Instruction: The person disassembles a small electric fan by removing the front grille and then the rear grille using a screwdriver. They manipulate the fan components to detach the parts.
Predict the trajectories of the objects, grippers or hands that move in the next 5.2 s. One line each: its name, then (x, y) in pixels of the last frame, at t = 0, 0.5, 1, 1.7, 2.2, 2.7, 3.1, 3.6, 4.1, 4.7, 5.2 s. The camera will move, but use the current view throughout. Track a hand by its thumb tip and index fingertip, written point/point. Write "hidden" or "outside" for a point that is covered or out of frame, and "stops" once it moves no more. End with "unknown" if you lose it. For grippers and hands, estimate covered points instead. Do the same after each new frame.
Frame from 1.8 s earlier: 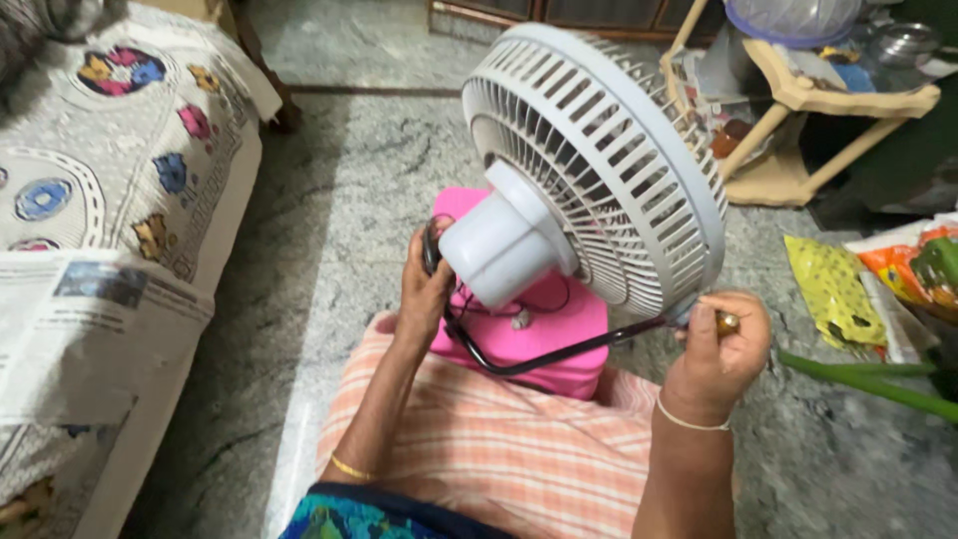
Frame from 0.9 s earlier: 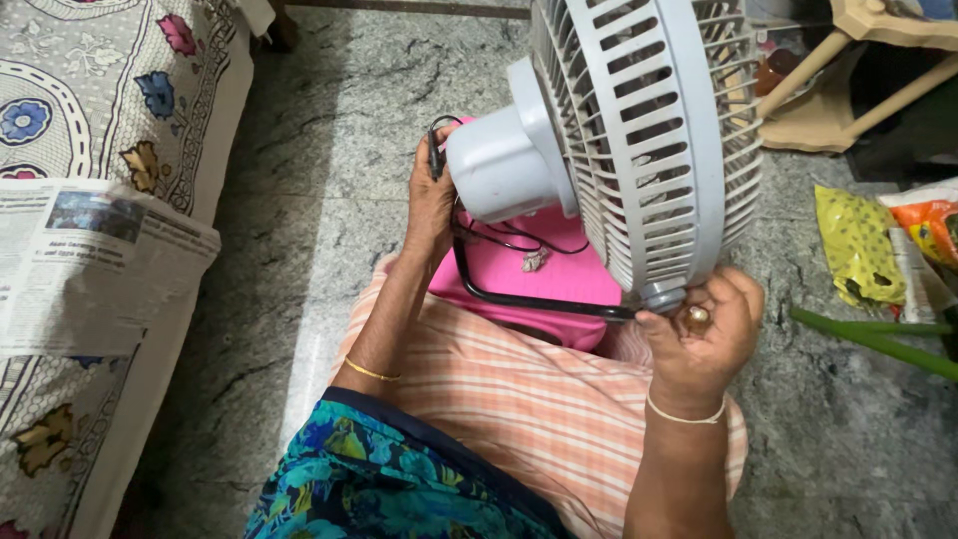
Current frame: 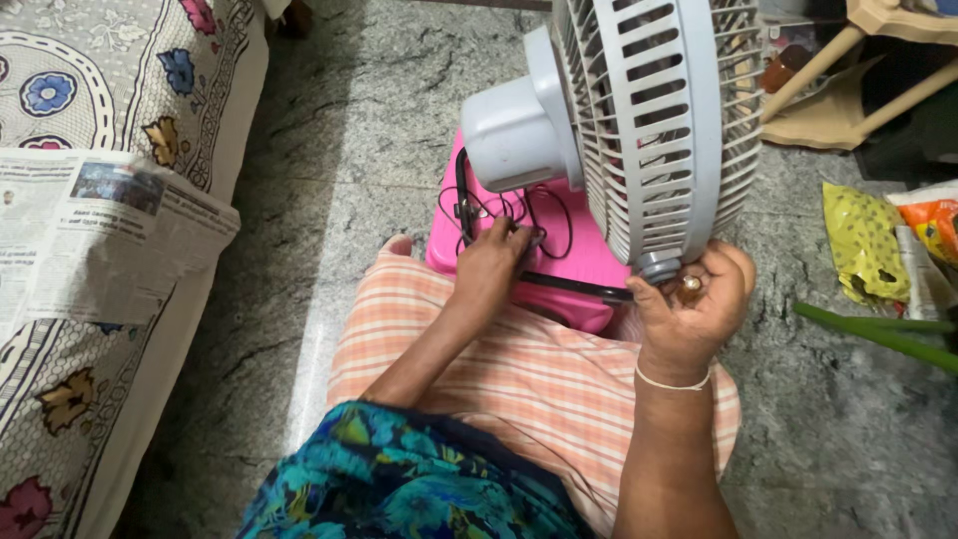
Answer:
grey electric table fan: (629, 135) (631, 134) (590, 137) (596, 125) (582, 109) (606, 82) (606, 82) (606, 82) (618, 65) (608, 66) (617, 80)
amber-handled screwdriver: (690, 284) (667, 291) (604, 309) (627, 306) (590, 294) (593, 310) (500, 265) (678, 193) (660, 203) (665, 187) (760, 34)
small white cloth scrap: (534, 237) (546, 228) (522, 236) (511, 229) (498, 215) (484, 199) (491, 186) (638, 124) (657, 97) (681, 60) hidden
black power plug with cord: (469, 241) (525, 240) (501, 250) (481, 243) (462, 187) (448, 209) (454, 204) (473, 213) (510, 242) (512, 256) hidden
left hand: (525, 251)/(528, 235) (552, 240)/(551, 225) (528, 245)/(525, 235) (511, 234)/(500, 218) (489, 174)/(481, 165) (477, 196)/(443, 156) (480, 205)/(452, 152) (524, 221)/(480, 164) (566, 248)/(509, 185) (566, 262)/(510, 192) (568, 255)/(515, 196)
right hand: (628, 286)/(690, 247) (600, 297)/(671, 263) (571, 291)/(606, 270) (583, 289)/(616, 289) (562, 272)/(585, 260) (572, 263)/(576, 247) (502, 242)/(498, 191) (645, 145)/(647, 133) (660, 150)/(657, 106) (665, 131)/(663, 87) (730, 4)/outside

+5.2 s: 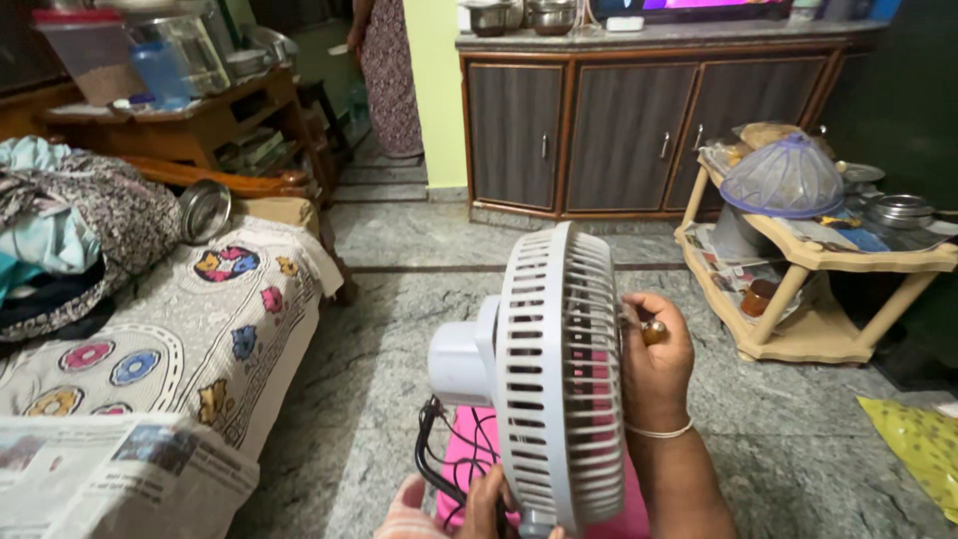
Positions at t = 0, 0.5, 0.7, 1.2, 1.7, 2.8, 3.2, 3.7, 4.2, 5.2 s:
grey electric table fan: (546, 374) (552, 386) (542, 397) (534, 385) (557, 368) (582, 357) (582, 365) (576, 361) (574, 364) (560, 354)
amber-handled screwdriver: (651, 331) (639, 339) (625, 349) hidden hidden (685, 440) (683, 463) (691, 390) (616, 402) (551, 415)
small white cloth scrap: hidden hidden hidden hidden hidden hidden hidden (634, 370) (595, 385) hidden
left hand: (555, 518)/(498, 462) outside/(509, 490) outside/(506, 500) outside/(513, 504) outside/(483, 479) (467, 450)/(453, 419) (449, 436)/(453, 418) (477, 493)/(473, 484) (471, 483)/(464, 454) (424, 378)/(420, 350)
right hand: (623, 315)/(626, 304) (623, 331)/(614, 326) (611, 341)/(608, 341) (585, 337)/(583, 346) (628, 354)/(616, 353) (659, 414)/(656, 399) (655, 439)/(660, 423) (638, 362)/(661, 364) (573, 384)/(599, 380) (527, 377)/(532, 372)

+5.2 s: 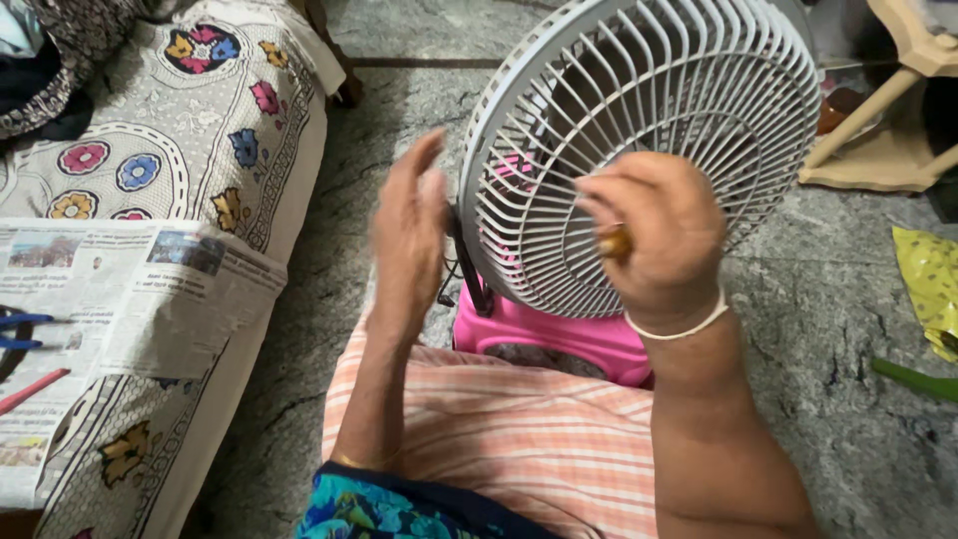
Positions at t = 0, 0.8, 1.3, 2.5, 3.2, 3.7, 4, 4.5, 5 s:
amber-handled screwdriver: (612, 240) (642, 182) (594, 210) (884, 199) (769, 168) (777, 170) (754, 187) (779, 179) (820, 182)
small white cloth scrap: hidden hidden (582, 117) (578, 162) stops
left hand: (440, 189)/(432, 151) (586, 179)/(539, 85) (586, 173)/(552, 87) (569, 157)/(562, 144) stops
right hand: (582, 190)/(593, 184) (613, 83)/(616, 84) (591, 149)/(584, 127) (776, 184)/(772, 171) (667, 126)/(698, 122) (685, 155)/(710, 140) (677, 195)/(694, 186) (721, 169)/(716, 164) (751, 155)/(746, 157)

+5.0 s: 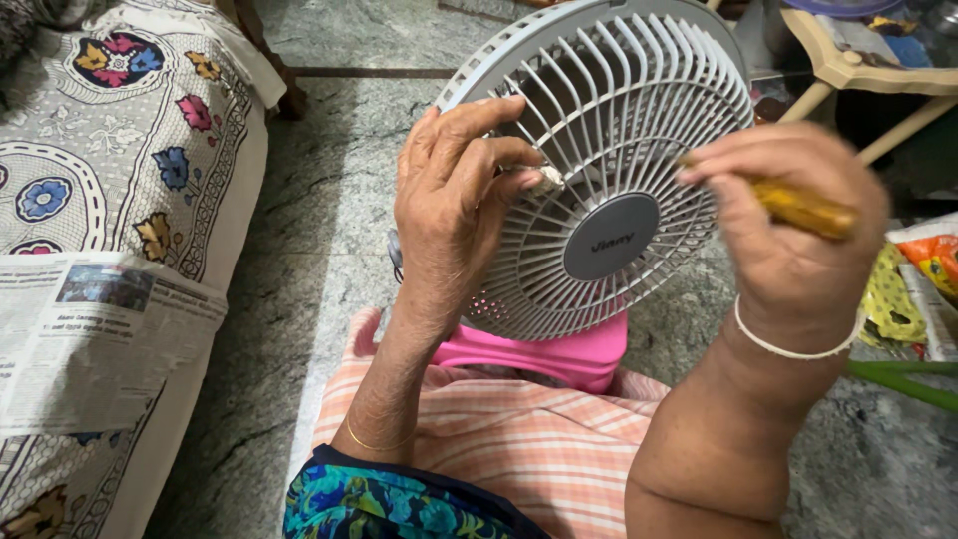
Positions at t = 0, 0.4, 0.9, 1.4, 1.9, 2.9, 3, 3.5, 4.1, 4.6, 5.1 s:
grey electric table fan: (591, 168) (587, 169) (587, 170) (587, 170) (587, 168) (571, 174) (571, 174) (571, 174) (591, 173) (586, 178) (579, 175)
amber-handled screwdriver: (778, 198) (731, 211) (779, 186) (758, 176) (789, 197) (642, 230) (686, 197) (685, 257) (598, 234) (692, 184) (694, 197)
small white cloth scrap: (548, 178) (544, 177) (544, 180) (544, 179) (542, 175) (587, 223) (624, 192) (597, 221) (588, 185) (677, 149) (668, 167)
left hand: (536, 170)/(526, 158) (529, 170)/(519, 159) (532, 174)/(522, 160) (533, 172)/(520, 159) (536, 170)/(518, 158) (557, 203)/(557, 159) (553, 203)/(553, 158) (581, 225)/(563, 187) (567, 199)/(520, 95) (570, 207)/(530, 108) (556, 191)/(523, 109)
right hand: (714, 171)/(709, 173) (675, 207)/(678, 199) (720, 159)/(720, 162) (700, 158)/(714, 152) (729, 184)/(730, 186) (573, 199)/(589, 182) (606, 154)/(620, 145) (594, 218)/(601, 202) (568, 178)/(590, 163) (676, 113)/(677, 116) (663, 147)/(671, 155)

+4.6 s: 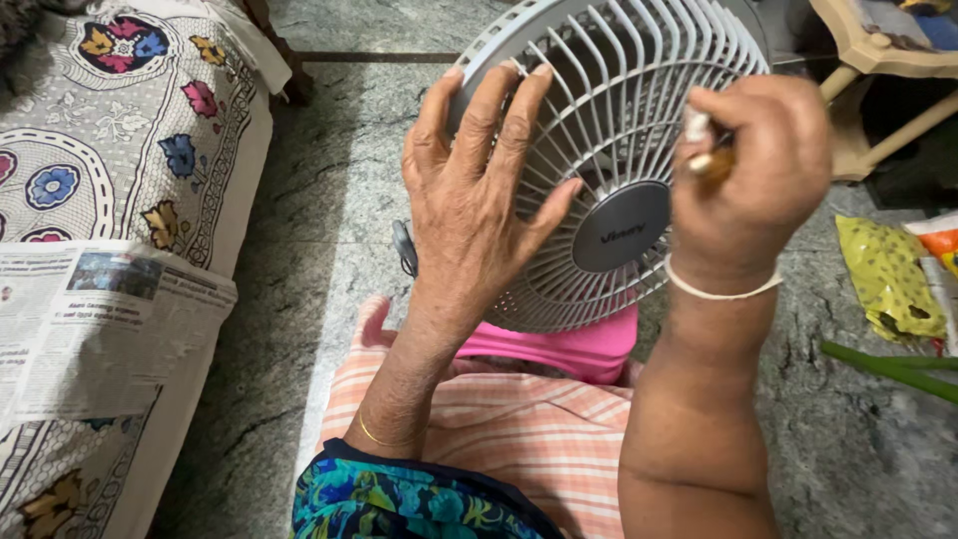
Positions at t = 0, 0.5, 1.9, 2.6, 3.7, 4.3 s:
grey electric table fan: (599, 157) (592, 153) (590, 170) (607, 163) (592, 162) (585, 178)
amber-handled screwdriver: (711, 163) (713, 178) (688, 264) (699, 237) (716, 232) (638, 285)
small white cloth scrap: (696, 126) (686, 146) (678, 238) (697, 208) (705, 204) (618, 242)
left hand: (582, 188)/(542, 81) (567, 170)/(534, 82) (567, 171)/(538, 89) (578, 170)/(547, 84) (569, 171)/(535, 89) (567, 167)/(539, 85)
right hand: (697, 88)/(698, 90) (681, 124)/(690, 132) (668, 229)/(679, 220) (679, 193)/(688, 188) (688, 188)/(697, 189) (613, 235)/(610, 230)

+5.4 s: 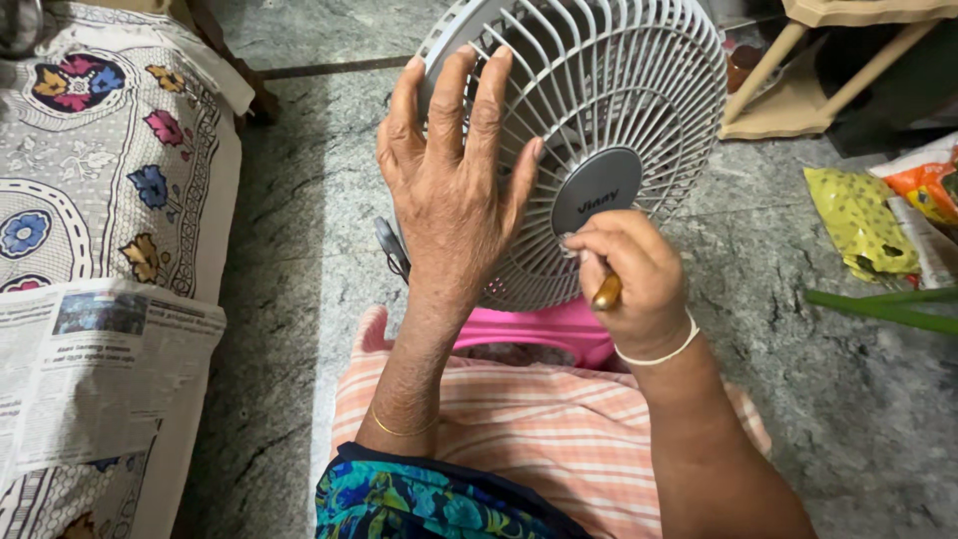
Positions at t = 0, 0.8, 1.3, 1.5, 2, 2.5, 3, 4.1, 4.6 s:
grey electric table fan: (561, 138) (557, 141) (561, 157) (562, 160) (568, 156) (577, 146) (573, 140) (575, 143) (582, 151)
amber-handled screwdriver: (606, 289) (620, 229) (524, 339) (615, 282) (689, 230) (743, 164) (715, 172) (726, 180) hidden
small white cloth scrap: (569, 244) (583, 194) (611, 204) (620, 207) (641, 215) hidden hidden hidden hidden
left hand: (533, 140)/(498, 68) (509, 133)/(496, 64) (502, 127)/(494, 75) (507, 125)/(494, 75) (541, 144)/(508, 74) (444, 144)/(398, 85) (451, 250)/(403, 224) (408, 217)/(425, 225) (408, 228)/(431, 233)
right hand: (583, 250)/(577, 241) (580, 180)/(593, 182) (514, 315)/(514, 301) (599, 250)/(601, 253) (639, 207)/(657, 208) (715, 164)/(721, 142) (684, 172)/(682, 165) (699, 198)/(699, 174) (696, 159)/(672, 151)

